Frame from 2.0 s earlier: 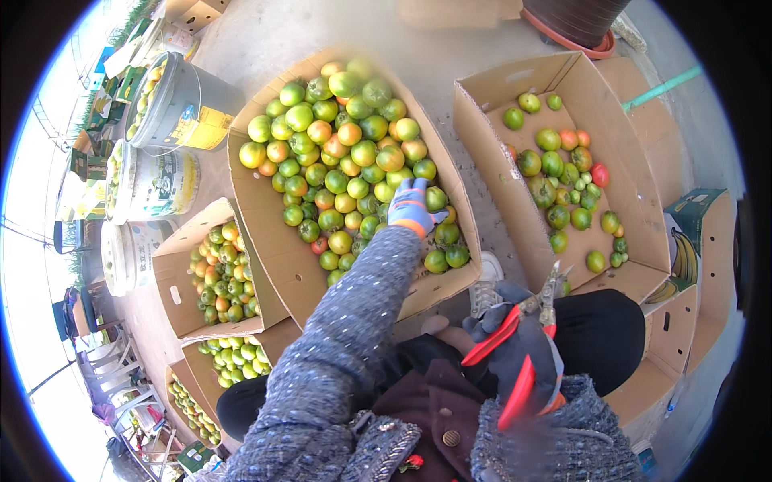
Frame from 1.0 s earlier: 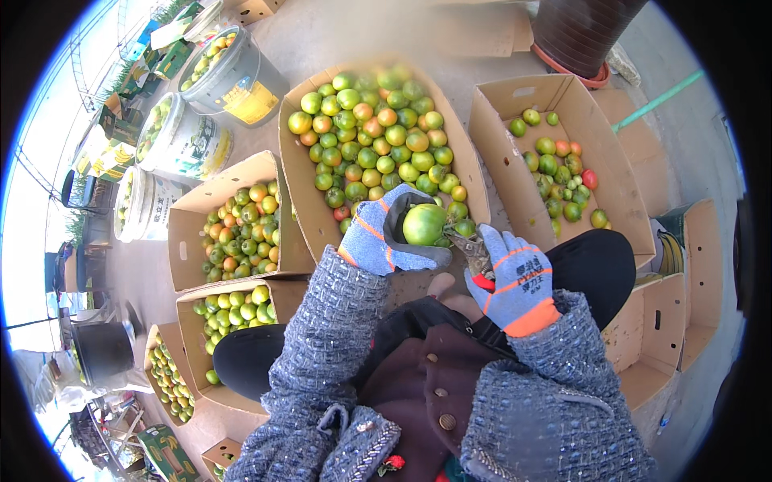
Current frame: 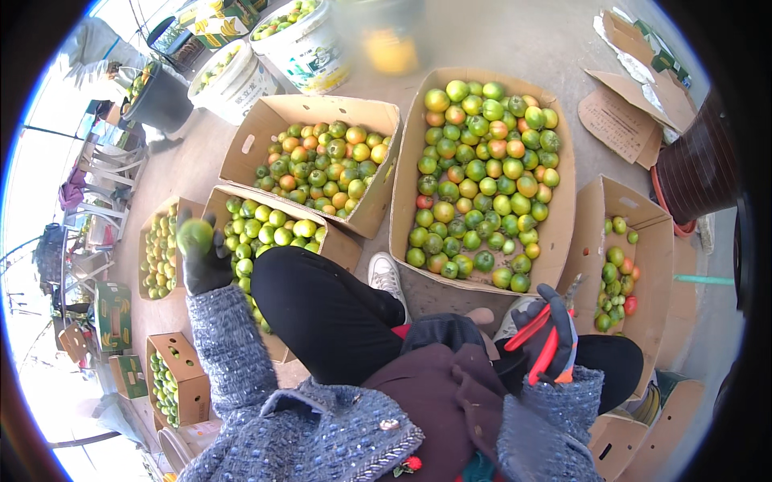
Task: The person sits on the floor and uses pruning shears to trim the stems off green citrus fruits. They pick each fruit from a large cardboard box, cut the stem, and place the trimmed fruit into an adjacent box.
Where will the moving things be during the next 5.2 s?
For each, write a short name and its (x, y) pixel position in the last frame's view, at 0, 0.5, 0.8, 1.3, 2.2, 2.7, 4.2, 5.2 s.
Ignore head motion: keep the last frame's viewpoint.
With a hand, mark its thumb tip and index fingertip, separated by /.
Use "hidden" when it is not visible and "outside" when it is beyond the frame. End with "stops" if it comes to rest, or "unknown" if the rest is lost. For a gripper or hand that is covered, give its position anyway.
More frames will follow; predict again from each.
red-handled pruning shears: (552, 321) (541, 312) (541, 307) (555, 313) (555, 297) (538, 289) hidden (661, 246)
yellow-green round fruit: (437, 100) (437, 100) (437, 100) (444, 110) (530, 244) (488, 238) hidden hidden
left hand: (191, 253)/(189, 219) (217, 221)/(206, 213) (416, 126)/(410, 94) (443, 131)/(444, 96) (516, 281)/(573, 201) (468, 266)/(524, 196) (160, 231)/(155, 206) (488, 124)/(502, 100)
right hand: (558, 308)/(541, 288) (535, 304)/(531, 286) (539, 294)/(530, 283) (553, 298)/(550, 288) (545, 310)/(582, 266) (526, 295)/(541, 266) unknown

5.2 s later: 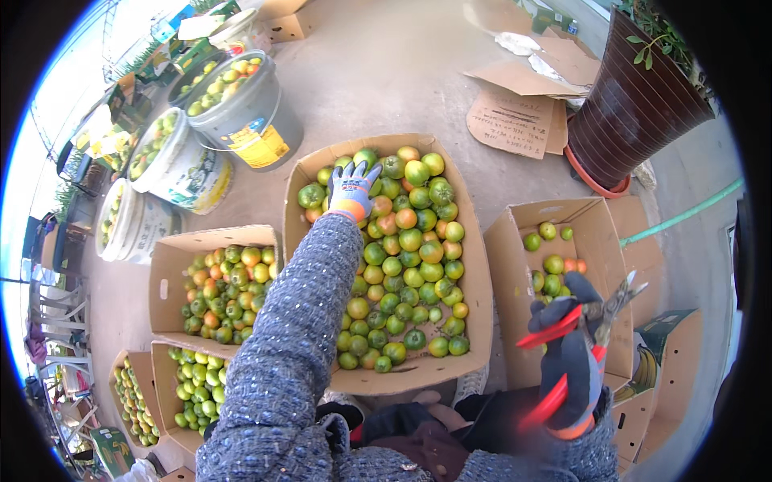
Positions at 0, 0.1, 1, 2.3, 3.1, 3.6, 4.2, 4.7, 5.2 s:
red-handled pruning shears: (584, 334) (566, 321) (459, 347) (494, 379) (466, 388) (503, 351) (500, 360) (519, 392) (499, 372)
light green round fruit: hidden hidden (403, 316) (385, 365) (419, 351) (339, 355) (173, 419) (234, 331) hidden
left hand: (369, 201)/(376, 167) (367, 206)/(379, 175) (358, 314)/(408, 280) (367, 423)/(362, 293) (429, 402)/(426, 313) (320, 383)/(334, 337) (196, 432)/(148, 405) (248, 380)/(209, 325) (191, 416)/(196, 412)
right hand: (570, 333)/(572, 282) (552, 325)/(560, 277) (460, 360)/(473, 309) (450, 381)/(483, 327) (434, 391)/(454, 329) (481, 334)/(484, 295) (482, 349)/(478, 317) (510, 384)/(502, 355) (503, 345)/(475, 336)

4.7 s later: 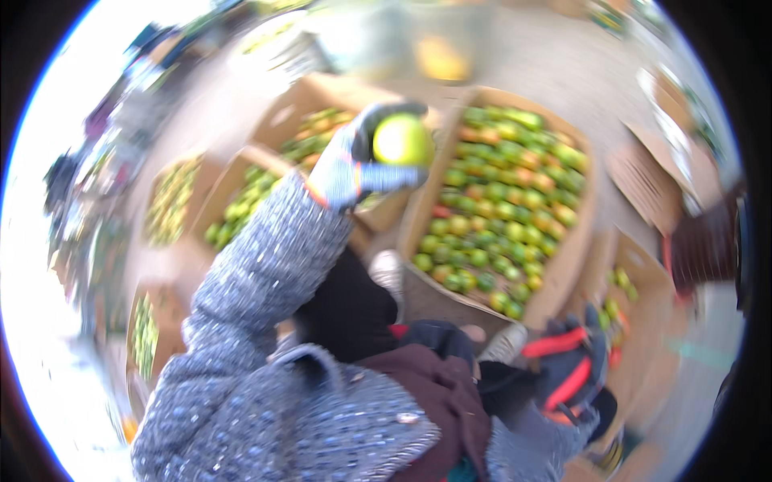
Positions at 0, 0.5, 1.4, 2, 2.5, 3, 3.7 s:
red-handled pruning shears: (575, 349) (563, 329) (568, 333) (581, 339) (549, 310) (527, 322) (547, 326)
orange-green round fruit: hidden hidden hidden (497, 187) (531, 246) (521, 277) (319, 152)
left hand: (395, 182)/(394, 119) (228, 241)/(234, 242) (453, 155)/(461, 136) (498, 206)/(500, 174) (517, 208)/(557, 255) (526, 265)/(531, 279) (340, 136)/(343, 130)
right hand: (575, 335)/(578, 309) (581, 302)/(560, 288) (591, 319)/(579, 294) (592, 332)/(583, 314) (536, 314)/(580, 280) (509, 334)/(548, 296) (551, 307)/(547, 293)

